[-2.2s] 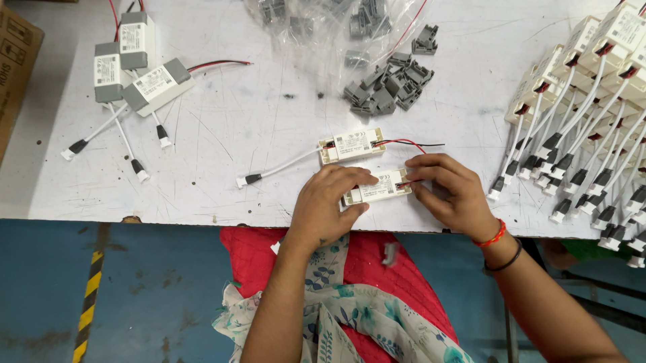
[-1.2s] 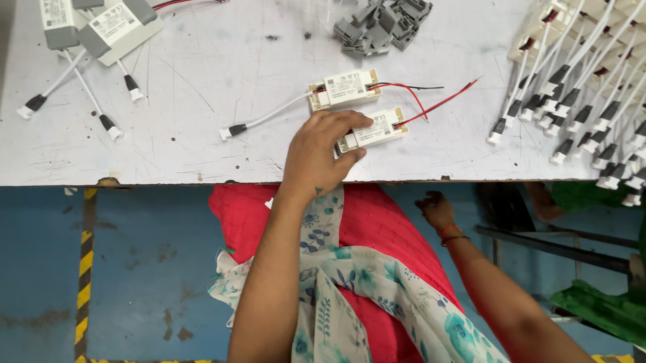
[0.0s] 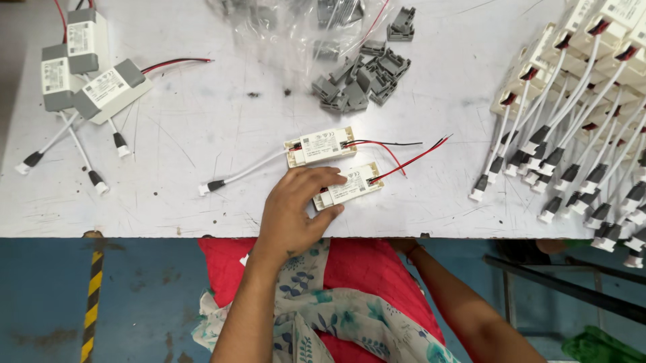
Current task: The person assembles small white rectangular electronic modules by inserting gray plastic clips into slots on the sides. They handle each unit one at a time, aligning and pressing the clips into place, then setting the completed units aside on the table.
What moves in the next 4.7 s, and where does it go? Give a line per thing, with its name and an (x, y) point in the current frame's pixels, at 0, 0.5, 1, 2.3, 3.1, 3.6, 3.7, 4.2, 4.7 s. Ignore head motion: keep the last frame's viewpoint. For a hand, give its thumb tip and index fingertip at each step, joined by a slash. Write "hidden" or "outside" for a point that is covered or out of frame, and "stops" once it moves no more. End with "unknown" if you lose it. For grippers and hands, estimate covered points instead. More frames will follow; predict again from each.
white electronic module with wires: (347, 186) (350, 184) (360, 181) (369, 178) (361, 191) (373, 196) (374, 198) (376, 206) (379, 188)
gray plastic clip: hidden hidden (447, 264) (402, 162) (386, 179) (397, 197) (397, 199) (395, 212) (418, 179)
left hand: (338, 208)/(340, 182) (344, 204)/(345, 176) (372, 195)/(368, 163) (394, 186)/(386, 152) (384, 206)/(366, 170) (390, 210)/(379, 177) (391, 209)/(379, 176) (389, 218)/(380, 193) (359, 205)/(347, 173)
right hand: (369, 218)/(376, 203) (389, 219)/(390, 207) (447, 276)/(434, 242) (401, 186)/(404, 152) (396, 199)/(391, 178) (400, 203)/(393, 173) (402, 207)/(393, 176) (405, 215)/(397, 194) (437, 153)/(433, 142)

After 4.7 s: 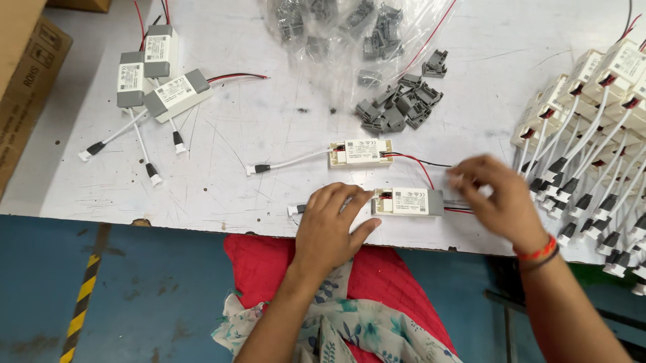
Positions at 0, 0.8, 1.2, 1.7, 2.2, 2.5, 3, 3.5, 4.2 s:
gray plastic clip: hidden (425, 176) (409, 189) (409, 191) (409, 192) (408, 197) (418, 197) (412, 199) (413, 201)
left hand: (380, 221)/(370, 191) (391, 211)/(386, 189) (398, 208)/(388, 191) (397, 209)/(391, 190) (394, 212)/(388, 190) (393, 215)/(387, 194) stops
right hand: (454, 179)/(451, 169) (432, 194)/(417, 164) (419, 213)/(399, 186) (416, 213)/(414, 192) (419, 212)/(408, 201) (412, 215)/(410, 202) (420, 217)/(415, 197) (417, 221)/(413, 201) (419, 224)/(414, 203)

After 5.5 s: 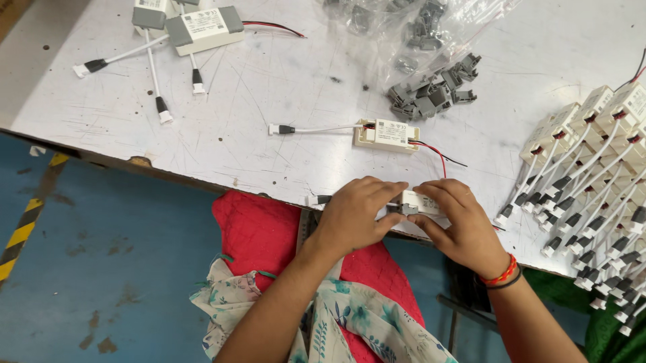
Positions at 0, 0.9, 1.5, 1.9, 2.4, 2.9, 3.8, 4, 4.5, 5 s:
white electronic module with wires: (419, 204) (416, 201) (416, 204) (414, 203) (413, 208) (418, 202) (404, 189) (403, 197) (413, 205) (411, 204)
gray plastic clip: hidden hidden hidden hidden hidden hidden (372, 203) (375, 214) (387, 221) (385, 218)
gray plastic clip: (406, 209) (404, 205) (401, 193) (401, 193) (394, 202) (422, 192) (431, 194) (433, 195) (437, 198) (442, 201)
left hand: (402, 220)/(406, 185) (402, 218)/(397, 190) (404, 220)/(400, 187) (407, 223)/(397, 194) (403, 224)/(394, 201) (385, 264)/(351, 229) (380, 211)/(378, 182) (374, 215)/(375, 188) (385, 222)/(387, 195) (386, 219)/(385, 192)
right hand: (414, 221)/(419, 188) (410, 214)/(410, 190) (414, 227)/(412, 193) (402, 227)/(407, 195) (400, 230)/(405, 204) (393, 221)/(416, 200) (459, 162)/(404, 179) (459, 167)/(401, 186) (465, 171)/(417, 194) (467, 167)/(426, 186)

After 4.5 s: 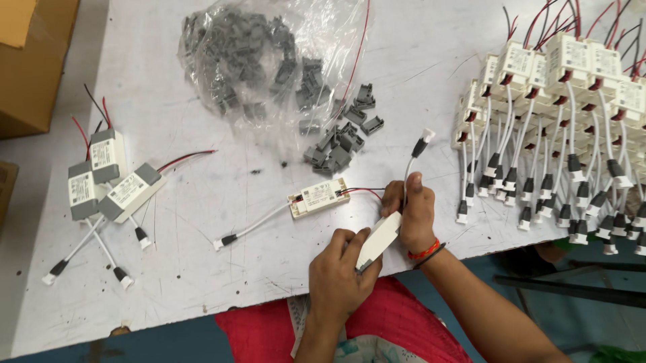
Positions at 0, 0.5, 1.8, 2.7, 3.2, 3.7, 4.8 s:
white electronic module with wires: (378, 242) (378, 240) (378, 242) (327, 218) (85, 155) (52, 148) (52, 148)
white electronic module with wires: (319, 198) (319, 198) (319, 198) (319, 198) (319, 198) (319, 198) (344, 218)
gray plastic clip: (363, 266) (362, 264) (362, 265) (191, 195) (104, 159) (67, 143) (67, 143)
gray plastic clip: (396, 225) (400, 227) (401, 228) (177, 175) (61, 147) (22, 141) (22, 141)
left hand: (377, 256)/(366, 230) (377, 252)/(364, 227) (378, 255)/(363, 232) (340, 233)/(326, 225) (186, 214)/(153, 208) (300, 208)/(289, 198) (340, 233)/(332, 215)
right hand: (423, 175)/(397, 212) (424, 168)/(399, 201) (421, 171)/(397, 204) (448, 160)/(411, 179) (435, 161)/(404, 187) (433, 161)/(407, 187) (367, 159)/(360, 147)

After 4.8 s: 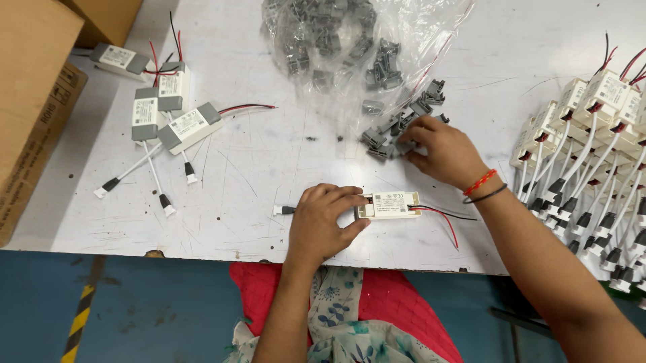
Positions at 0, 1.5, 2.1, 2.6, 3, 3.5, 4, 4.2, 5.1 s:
white electronic module with wires: (388, 205) (389, 205) (391, 204) (393, 207) (404, 219) (400, 221) (401, 216) (419, 210) (417, 212)
gray plastic clip: (404, 147) (418, 209) (422, 202) (423, 204) (434, 217) (431, 216) (428, 216) (447, 208) (443, 208)
left hand: (366, 221)/(363, 202) (373, 221)/(367, 203) (373, 221)/(367, 202) (382, 227)/(373, 208) (389, 237)/(380, 218) (388, 239)/(379, 219) (386, 230)/(379, 210) (398, 228)/(389, 198) (379, 225)/(374, 218)
right hand: (409, 157)/(405, 143) (432, 216)/(429, 205) (427, 222)/(426, 201) (431, 223)/(424, 206) (557, 177)/(479, 159) (479, 158)/(435, 161) (447, 155)/(448, 140) (449, 175)/(440, 161) (455, 176)/(435, 158)

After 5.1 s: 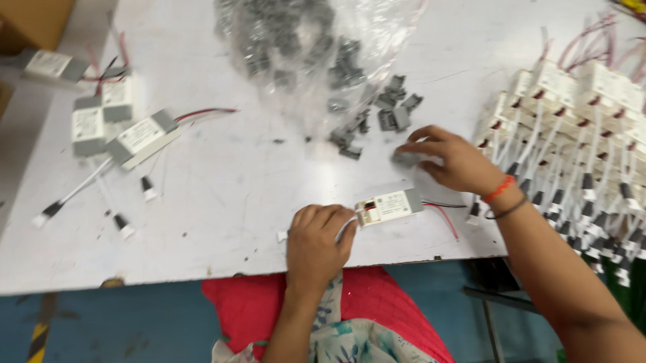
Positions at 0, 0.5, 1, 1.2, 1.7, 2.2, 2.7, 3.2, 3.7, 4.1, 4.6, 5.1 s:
white electronic module with wires: (390, 207) (387, 212) (392, 212) (398, 211) (405, 208) (407, 206) (400, 207) (401, 208) (399, 206) (381, 214) (375, 231) (376, 224)
gray plastic clip: (414, 200) (411, 206) (417, 207) (423, 208) (426, 203) (429, 198) (427, 199) (425, 200) (423, 201) (402, 208) hidden hidden
gray plastic clip: (407, 157) (381, 183) (368, 185) (380, 186) (385, 212) (384, 212) (383, 212) (382, 213) (377, 211) (363, 225) (365, 238) (360, 231)
left hand: (354, 222)/(349, 216) (349, 225)/(347, 220) (355, 222)/(352, 218) (359, 220)/(356, 218) (369, 216)/(366, 214) (372, 215)/(369, 214) (369, 216)/(368, 213) (366, 219)/(365, 215) (377, 220)/(357, 202) (377, 230)/(369, 202) (367, 244)/(362, 224) (369, 242)/(354, 218)
right hand: (421, 167)/(401, 151) (396, 190)/(378, 175) (382, 199)/(358, 179) (389, 206)/(376, 175) (399, 225)/(382, 197) (410, 217)/(391, 169) (425, 136)/(380, 143) (458, 131)/(405, 155) (395, 173)/(383, 163) (387, 230)/(390, 205) (378, 240)/(372, 218) (379, 228)/(370, 212)

